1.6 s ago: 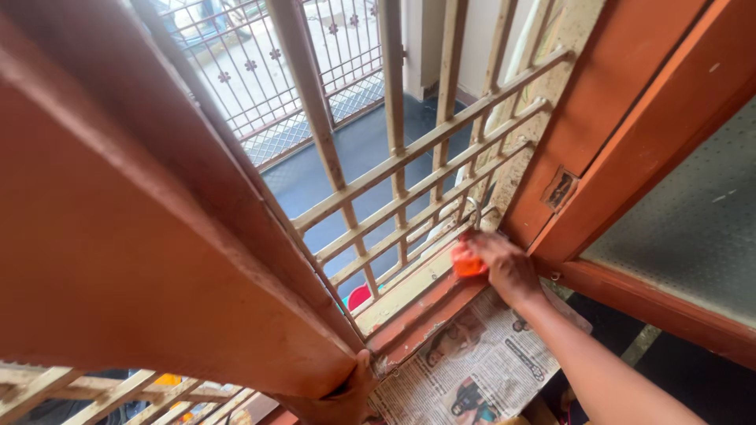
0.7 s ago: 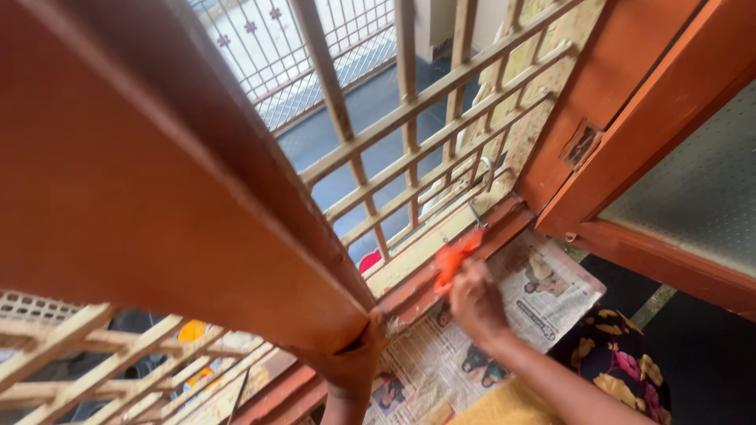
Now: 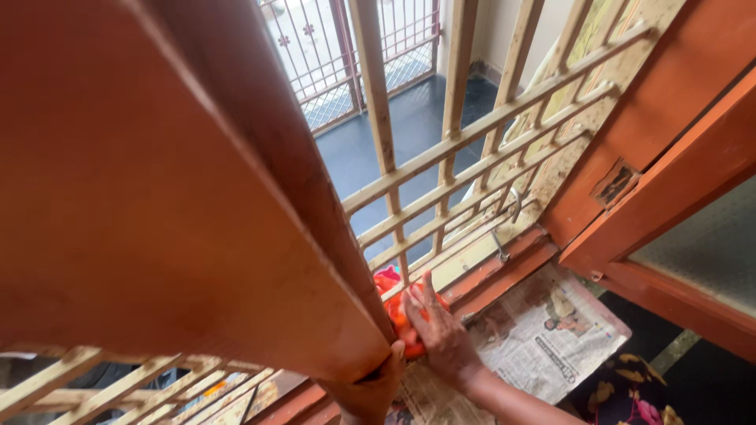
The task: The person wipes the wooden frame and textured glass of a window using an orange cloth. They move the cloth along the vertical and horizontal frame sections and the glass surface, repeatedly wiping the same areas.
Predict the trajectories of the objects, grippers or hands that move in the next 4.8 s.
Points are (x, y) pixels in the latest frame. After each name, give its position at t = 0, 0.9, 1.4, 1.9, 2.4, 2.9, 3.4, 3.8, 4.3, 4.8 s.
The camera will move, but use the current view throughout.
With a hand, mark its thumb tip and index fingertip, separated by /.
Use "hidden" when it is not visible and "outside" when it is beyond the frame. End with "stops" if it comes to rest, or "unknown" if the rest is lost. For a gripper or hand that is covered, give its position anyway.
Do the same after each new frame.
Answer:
orange cloth: (404, 312) (463, 274) outside outside outside outside outside hidden outside outside
wooden window shutter with textured glass: (703, 236) (703, 236) (703, 236) outside hidden hidden outside outside outside outside
left hand: (403, 344)/(326, 332) (404, 340)/(316, 336) (626, 280)/(642, 232) outside outside outside outside outside outside outside
right hand: (420, 323)/(407, 292) (480, 266)/(468, 260) outside outside outside outside outside unknown

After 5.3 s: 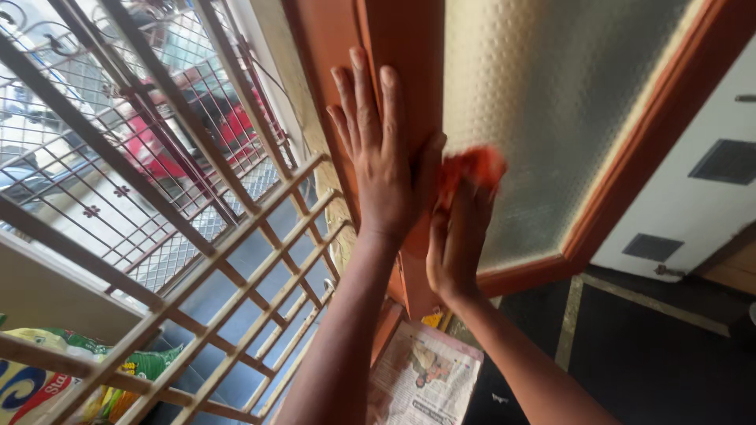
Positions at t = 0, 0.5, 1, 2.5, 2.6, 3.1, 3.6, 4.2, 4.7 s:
orange cloth: (471, 171) (469, 148) (621, 142) (480, 188) (486, 188) (546, 117) (618, 168) (538, 264) (503, 264)
wooden window shutter with textured glass: (549, 130) (557, 145) (557, 123) (540, 148) (545, 152) (554, 167) (542, 145) (530, 152) (543, 139)
left hand: (438, 129)/(384, 75) (430, 119)/(389, 72) (464, 123)/(398, 67) (458, 128)/(402, 81) (460, 132)/(403, 91) (457, 190)/(389, 154) (459, 196)/(394, 151) (453, 196)/(388, 147) (451, 199)/(391, 156)
right hand: (438, 208)/(459, 164) (440, 185)/(459, 144) (579, 156)/(632, 129) (453, 206)/(488, 192) (446, 211)/(493, 190) (515, 166)/(564, 128) (582, 183)/(640, 171) (536, 255)/(557, 266) (495, 272)/(507, 269)

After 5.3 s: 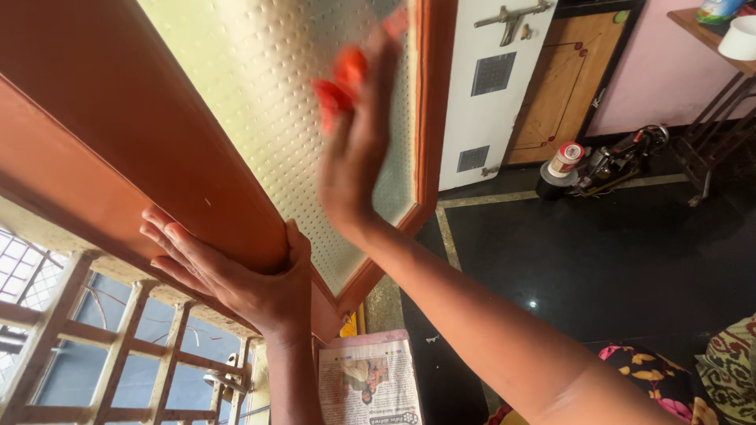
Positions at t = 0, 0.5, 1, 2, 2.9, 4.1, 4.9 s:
orange cloth: (348, 83) (394, 8) (463, 29) (313, 160) (331, 288) outside hidden
wooden window shutter with textured glass: (313, 124) (315, 126) (313, 110) (339, 89) (334, 99) outside hidden
left hand: (285, 225)/(171, 231) (288, 223)/(168, 227) (284, 223)/(175, 226) (291, 224)/(184, 228) (283, 226)/(177, 234) (378, 67)/(346, 19) outside
right hand: (353, 98)/(375, 56) outside (467, 31)/(480, 16) (312, 163)/(298, 125) (325, 302)/(327, 295) outside unknown

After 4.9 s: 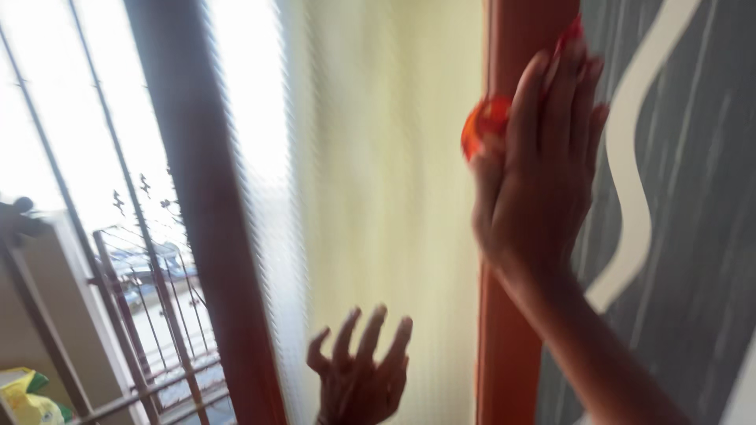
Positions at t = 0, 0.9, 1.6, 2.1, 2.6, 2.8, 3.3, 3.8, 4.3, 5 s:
orange cloth: (496, 122) outside outside outside (224, 27) (305, 52) (449, 128) (432, 240) (312, 187) (205, 374)
wooden window shutter with textured glass: (372, 213) (368, 38) (349, 26) (348, 25) (348, 27) (362, 31) (362, 49) (366, 71) (364, 92) (416, 209)
left hand: (398, 339)/(399, 305) (261, 106)/(205, 34) (266, 121)/(216, 36) (276, 124)/(223, 49) (260, 112)/(199, 48) (262, 115)/(199, 44) (253, 112)/(190, 39) (257, 116)/(193, 47) (220, 182)/(166, 121) (198, 366)/(240, 339)
right hand: (496, 139)/(548, 63) outside outside outside (252, 88)/(242, 11) (331, 76)/(320, 15) (464, 114)/(429, 65) (439, 225)/(432, 162) (332, 184)/(312, 132) (233, 356)/(190, 337)

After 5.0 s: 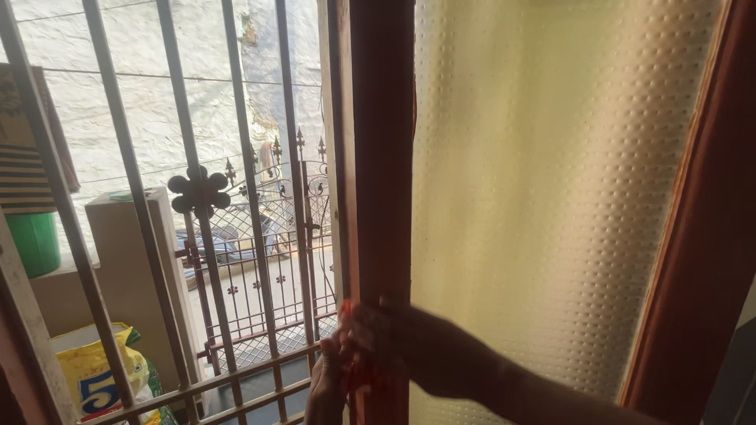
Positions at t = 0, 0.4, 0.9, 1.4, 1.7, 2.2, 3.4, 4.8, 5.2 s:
orange cloth: (358, 352) (394, 231) (656, 177) outside outside (487, 390) (385, 325) (673, 364) outside
wooden window shutter with textured glass: (543, 201) (559, 252) (537, 301) (542, 310) (542, 321) (561, 344) (542, 387) (527, 382) (528, 387)
left hand: (319, 341)/(347, 318) (373, 324)/(367, 290) (441, 319)/(398, 260) (426, 312)/(390, 265) (428, 341)/(394, 299) (431, 345)/(406, 305) (388, 371)/(372, 328) outside/(364, 388) (431, 417)/(365, 383)
right hand: (379, 337)/(343, 314) (416, 254)/(428, 187) (654, 220)/(690, 164) outside (688, 419)/(749, 383) (491, 367)/(489, 321) (410, 337)/(430, 298) (675, 400)/(705, 377) outside

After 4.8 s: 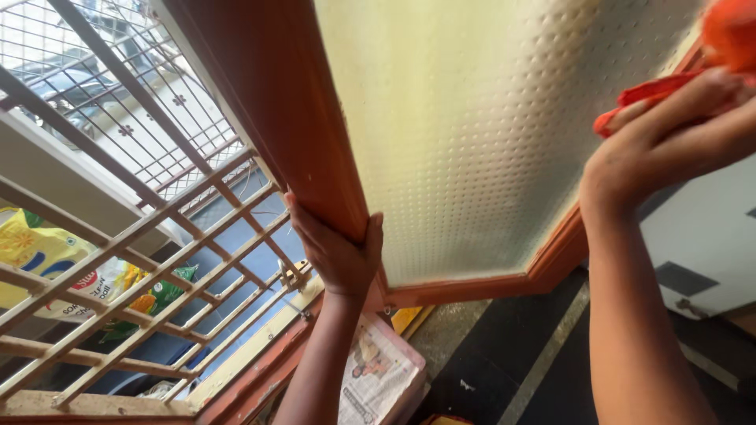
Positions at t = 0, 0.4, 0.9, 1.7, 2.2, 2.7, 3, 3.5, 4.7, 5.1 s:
orange cloth: (691, 77) (593, 225) (386, 279) (625, 189) (646, 170) (572, 283) (494, 315) (427, 289) (389, 309) (505, 253)
wooden window shutter with textured glass: (484, 142) (503, 155) (523, 176) (557, 177) (536, 199) (469, 229) (423, 246) (313, 236) stops
left hand: (378, 213)/(287, 196) (376, 203)/(284, 193) (377, 204)/(289, 193) (372, 207)/(290, 201) (367, 213)/(289, 205) (370, 223)/(295, 208) (365, 242)/(295, 224) (296, 306)/(292, 272) (320, 287)/(313, 261) (306, 266)/(289, 232)
right hand: (672, 124)/(738, 85) (593, 220)/(648, 205) (408, 282)/(392, 261) (637, 199)/(691, 170) (620, 195)/(702, 186) (537, 261)/(591, 269) (446, 293)/(481, 283) (441, 299)/(443, 289) (414, 298)/(431, 288) (529, 256)/(525, 243)

